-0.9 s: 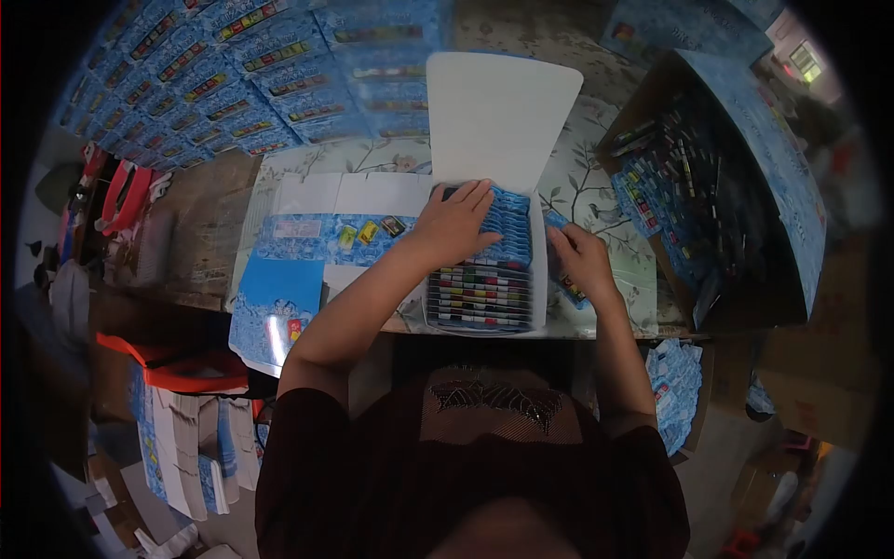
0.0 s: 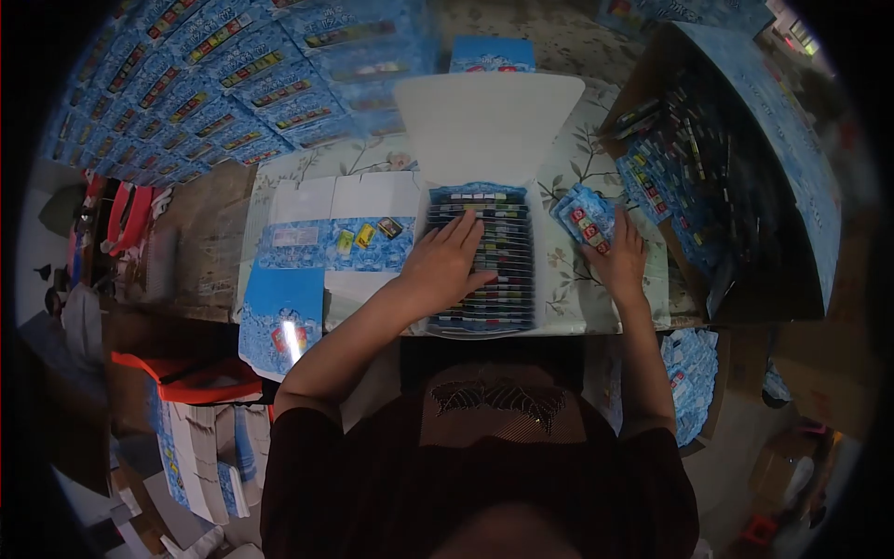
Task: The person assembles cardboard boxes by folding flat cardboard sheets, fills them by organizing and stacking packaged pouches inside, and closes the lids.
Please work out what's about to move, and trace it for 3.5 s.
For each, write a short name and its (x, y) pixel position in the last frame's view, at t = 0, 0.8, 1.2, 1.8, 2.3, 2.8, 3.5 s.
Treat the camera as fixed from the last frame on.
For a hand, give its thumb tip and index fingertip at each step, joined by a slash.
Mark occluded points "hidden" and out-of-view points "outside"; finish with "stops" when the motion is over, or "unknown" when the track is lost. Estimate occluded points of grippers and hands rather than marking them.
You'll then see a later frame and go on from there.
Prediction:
left hand: (488, 273)/(474, 222) (483, 206)/(477, 185) (481, 201)/(477, 197) (499, 218)/(492, 193) (421, 187)/(415, 175) (456, 269)/(442, 234) (436, 329)/(449, 288)
right hand: (591, 246)/(616, 208) (606, 241)/(614, 223) (611, 246)/(619, 230) (616, 238)/(625, 223) (527, 185)/(525, 184) (511, 278)/(527, 239) (514, 337)/(506, 299)

